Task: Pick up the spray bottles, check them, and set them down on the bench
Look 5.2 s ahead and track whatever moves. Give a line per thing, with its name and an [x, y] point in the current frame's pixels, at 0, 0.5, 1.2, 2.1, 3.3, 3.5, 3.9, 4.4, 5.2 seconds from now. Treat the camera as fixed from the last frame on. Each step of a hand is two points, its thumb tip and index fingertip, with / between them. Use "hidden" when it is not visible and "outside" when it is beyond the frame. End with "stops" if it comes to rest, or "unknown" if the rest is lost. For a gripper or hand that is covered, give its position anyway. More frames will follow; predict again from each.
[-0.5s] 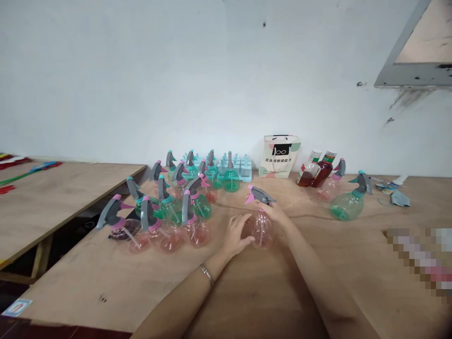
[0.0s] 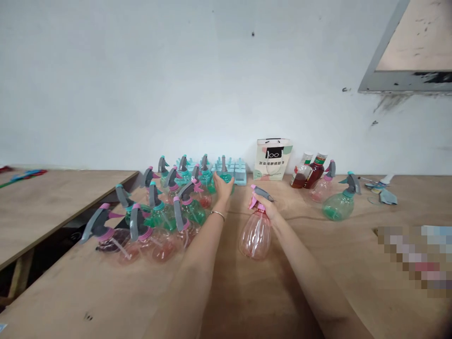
pink spray bottle: [256, 227] [256, 224] [259, 219] [271, 214] [367, 221] stops
green spray bottle with teal collar: [224, 176] [233, 187] [237, 203] [237, 204] [237, 205] [237, 207] [255, 227] [263, 230] [266, 234]
pink spray bottle: [187, 233] [187, 233] [187, 233] [187, 233] [187, 233] [187, 233] [187, 233] [187, 233] [224, 215]
left hand: [233, 178]/[216, 169] [239, 186]/[230, 182] [245, 209]/[234, 198] [246, 210]/[233, 199] [245, 210]/[233, 198] [246, 212]/[233, 200] [263, 237]/[248, 215] [222, 231]/[207, 218] [232, 220]/[220, 206]
right hand: [251, 194]/[251, 201] [253, 190]/[254, 198] [257, 189]/[256, 194] [267, 187]/[266, 184] [346, 218]/[384, 223] [359, 224]/[392, 223] [250, 225]/[253, 195] [261, 201]/[257, 191] [268, 197]/[258, 196]

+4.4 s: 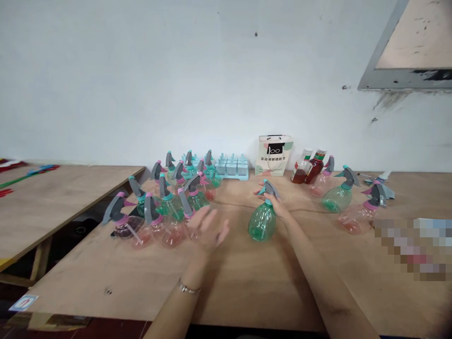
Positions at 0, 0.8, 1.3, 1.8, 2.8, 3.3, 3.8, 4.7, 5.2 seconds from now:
green spray bottle with teal collar: [263, 217] [266, 219] [262, 219] [261, 219] [271, 202] [294, 188] [304, 180] stops
pink spray bottle: [194, 222] [227, 207] [229, 208] [230, 208] [230, 209] [230, 208] [230, 208] [251, 214] [256, 213]
left hand: [226, 219]/[212, 207] [235, 211]/[224, 199] [236, 214]/[226, 200] [236, 215]/[226, 201] [236, 215]/[226, 200] [237, 215]/[226, 201] [237, 215]/[227, 201] [253, 232]/[246, 206] [206, 204]/[188, 196]
right hand: [262, 192]/[259, 184] [269, 188]/[259, 189] [267, 191]/[261, 191] [262, 193]/[257, 194] [273, 183]/[272, 178] [286, 189]/[304, 183] [296, 182]/[316, 179] [243, 205]/[247, 185] [252, 186]/[252, 189]

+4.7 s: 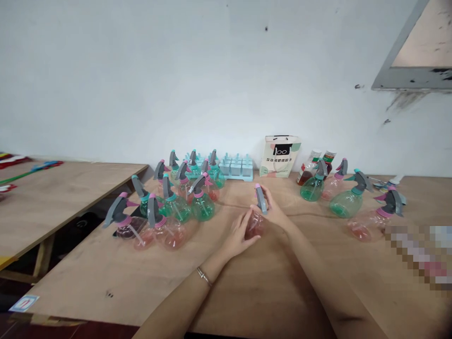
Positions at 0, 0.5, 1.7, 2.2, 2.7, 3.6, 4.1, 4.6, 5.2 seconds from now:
pink spray bottle: [257, 218] [263, 217] [261, 217] [260, 219] [263, 225] [277, 206] [325, 202] [330, 202] [331, 201]
green spray bottle with pink collar: [202, 204] [202, 204] [231, 208] stops
left hand: [258, 236]/[252, 209] [211, 206]/[193, 198] [236, 212]/[227, 199] [236, 212]/[227, 198] [236, 212]/[227, 199] [237, 212]/[227, 199] [236, 212]/[227, 198] [236, 212]/[226, 199] [240, 214]/[228, 198]
right hand: [250, 208]/[254, 187] [259, 189]/[259, 192] [263, 186]/[265, 196] [258, 189]/[259, 197] [256, 191]/[257, 203] [268, 188]/[269, 185] [323, 180]/[326, 180] [333, 183]/[344, 184] [264, 190]/[271, 179]

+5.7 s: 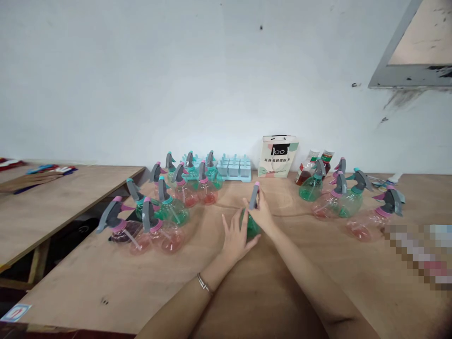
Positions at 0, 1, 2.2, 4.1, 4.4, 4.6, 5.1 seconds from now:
green spray bottle with pink collar: [252, 218] [257, 221] [262, 223] hidden [348, 230] [347, 224] [347, 224]
pink spray bottle: [206, 189] [222, 197] [228, 201] [229, 201] [228, 199] [229, 199] [240, 207]
left hand: [257, 234]/[248, 211] [230, 200]/[219, 191] [237, 210]/[223, 195] [237, 210]/[224, 195] [237, 209]/[224, 195] [238, 210]/[225, 195] [249, 220]/[234, 200]
right hand: [243, 199]/[249, 188] [254, 191]/[251, 196] [259, 192]/[254, 191] unknown

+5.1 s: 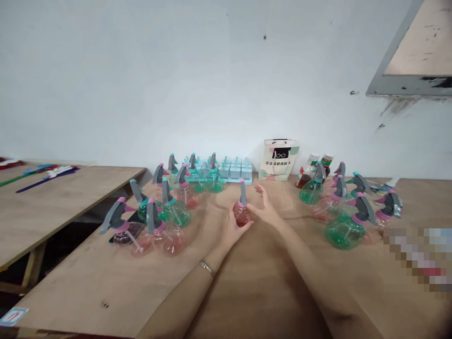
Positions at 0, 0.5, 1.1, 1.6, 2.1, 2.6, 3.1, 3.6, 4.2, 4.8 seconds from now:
pink spray bottle: [242, 209] [252, 213] [261, 220] [261, 218] [262, 219] [266, 223] [265, 211] [285, 192] [292, 185] [294, 183]
green spray bottle with teal collar: [214, 177] [214, 177] [214, 175] [225, 197] [228, 208] [229, 207] [229, 207] [229, 207] [229, 208] [242, 212]
left hand: [251, 222]/[236, 202] [260, 235]/[246, 210] [224, 174]/[212, 166] [233, 199]/[222, 190] [236, 212]/[224, 198] [236, 213]/[226, 199] [237, 212]/[225, 197] [237, 212]/[226, 197] [237, 213]/[226, 196] [251, 224]/[234, 203]
right hand: [245, 205]/[253, 185] [245, 192]/[245, 187] [257, 190]/[255, 191] [260, 188]/[258, 192] [262, 187]/[260, 190] [256, 194]/[253, 196] [262, 185]/[259, 188] [278, 189]/[291, 181] [284, 191]/[303, 189] [240, 209]/[243, 186]

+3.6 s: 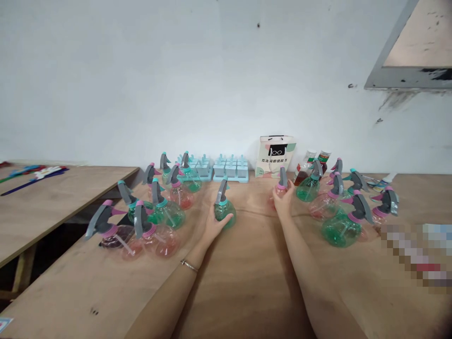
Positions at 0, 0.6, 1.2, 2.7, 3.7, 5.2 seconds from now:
pink spray bottle: [281, 191] [289, 183] stops
green spray bottle with teal collar: [224, 207] [223, 208] [237, 212] [260, 216] [247, 217] [287, 200]
pink spray bottle: [159, 237] [159, 237] [159, 237] [212, 212] [214, 210] [215, 210]
left hand: [232, 212]/[221, 197] [232, 213]/[221, 196] [247, 225]/[229, 203] [222, 214]/[210, 203] [224, 218]/[212, 202] [225, 219]/[213, 203]
right hand: [274, 188]/[287, 179] [280, 189]/[300, 187] [234, 210]/[237, 185] [253, 193]/[249, 188] [254, 196]/[247, 185] [289, 180]/[288, 178]

